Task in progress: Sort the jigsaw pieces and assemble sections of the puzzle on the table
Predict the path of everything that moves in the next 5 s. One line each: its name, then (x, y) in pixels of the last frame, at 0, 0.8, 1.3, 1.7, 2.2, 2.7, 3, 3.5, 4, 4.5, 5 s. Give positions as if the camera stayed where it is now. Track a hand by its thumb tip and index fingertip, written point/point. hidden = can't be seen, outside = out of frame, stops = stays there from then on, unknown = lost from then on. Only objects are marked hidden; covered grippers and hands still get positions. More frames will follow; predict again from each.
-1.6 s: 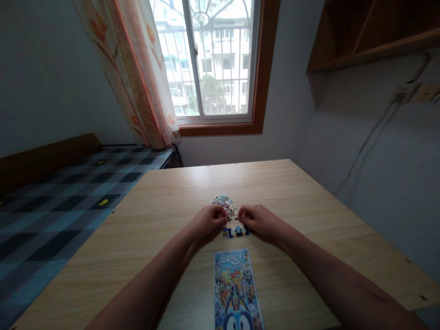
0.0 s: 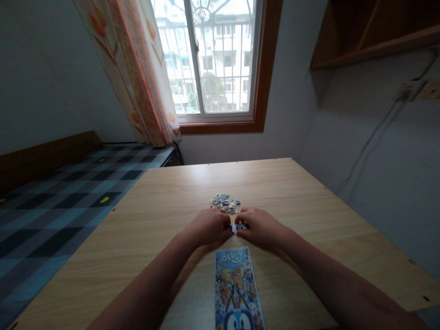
joined section of blue jigsaw pieces: (234, 228) (234, 228) (234, 227) (234, 227) (231, 226) (232, 225) (232, 224) (232, 225) (232, 223) (230, 217) (234, 216)
left hand: (228, 233)/(227, 231) (227, 230)/(230, 226) (230, 228)/(233, 226) (228, 226)/(229, 227) (222, 211)/(223, 210) (224, 208)/(226, 205) (232, 228)/(231, 226) (228, 228)/(229, 224) (228, 224)/(228, 221) (229, 217)/(232, 214) (234, 219)/(231, 219)
right hand: (239, 233)/(237, 228) (242, 219)/(240, 222) (240, 200)/(234, 195) (243, 214)/(242, 216) (239, 229)/(238, 227) (243, 225)/(240, 225) (247, 223)/(242, 222) (259, 221)/(251, 221) (265, 220)/(260, 221) (259, 211)/(251, 214) (240, 220)/(233, 217)

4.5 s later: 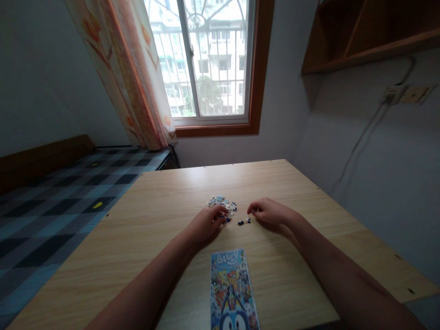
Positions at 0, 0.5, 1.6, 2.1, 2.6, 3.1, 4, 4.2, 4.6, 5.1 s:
pile of loose jigsaw pieces: (221, 204) (221, 204) (221, 204) (221, 204) (221, 204) (221, 204) (221, 204) (221, 204) (225, 207) (232, 210)
dark blue jigsaw piece: (241, 223) (241, 223) (241, 223) (241, 223) (241, 223) (241, 223) (234, 224) (232, 223) hidden hidden
left hand: (225, 219)/(228, 217) (229, 221)/(227, 221) (228, 214)/(228, 220) (230, 211)/(231, 215) (227, 210)/(229, 216) (216, 199)/(219, 196) (217, 207)/(213, 196) (215, 204)/(212, 195) (234, 225)/(230, 199) (235, 216)/(236, 207)
right hand: (254, 213)/(247, 216) (236, 222)/(229, 219) (236, 220)/(234, 221) (234, 218)/(234, 219) (233, 221)/(232, 222) (234, 205)/(229, 202) (242, 223)/(237, 225) (237, 211)/(230, 208) (242, 208)/(239, 201) (240, 209)/(236, 207)

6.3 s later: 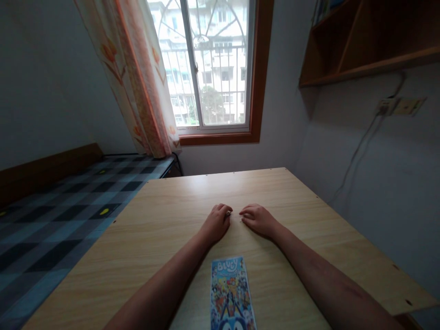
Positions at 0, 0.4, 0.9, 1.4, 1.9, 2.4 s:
pile of loose jigsaw pieces: (226, 216) (226, 221) (230, 216) (223, 218) (213, 223) (174, 226)
left hand: (228, 217)/(233, 213) (228, 213)/(227, 205) (231, 220)/(233, 210) (196, 196)/(204, 194) (142, 203)/(149, 204) (94, 221)/(111, 214)
right hand: (244, 219)/(239, 217) (242, 220)/(242, 220) (239, 220)/(236, 216) (230, 233)/(228, 206) (211, 237)/(207, 208) (172, 239)/(172, 212)

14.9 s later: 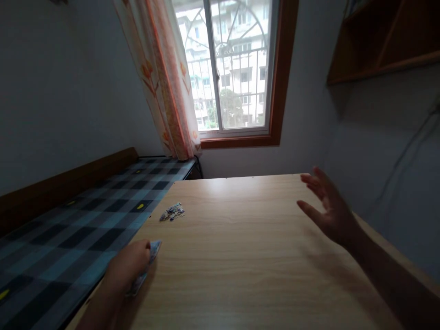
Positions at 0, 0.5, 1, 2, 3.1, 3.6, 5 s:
pile of loose jigsaw pieces: (173, 212) (173, 212) (173, 212) (186, 210) (249, 222) (249, 221) (256, 226)
Bluey puzzle picture sheet: (143, 269) (207, 254) (264, 272) (263, 282) (261, 280) (263, 285) (260, 291)
left hand: (147, 249)/(153, 254) (212, 248)/(215, 243) (242, 237)/(246, 232) (194, 210)/(192, 202) (240, 208)/(243, 205) (262, 247)/(253, 252) (259, 234)/(257, 215)
right hand: (299, 201)/(315, 168) (272, 222)/(267, 206) (270, 241)/(264, 232) (268, 285)/(257, 268) (268, 226)/(264, 217) (264, 219)/(259, 208) (263, 227)/(259, 216)

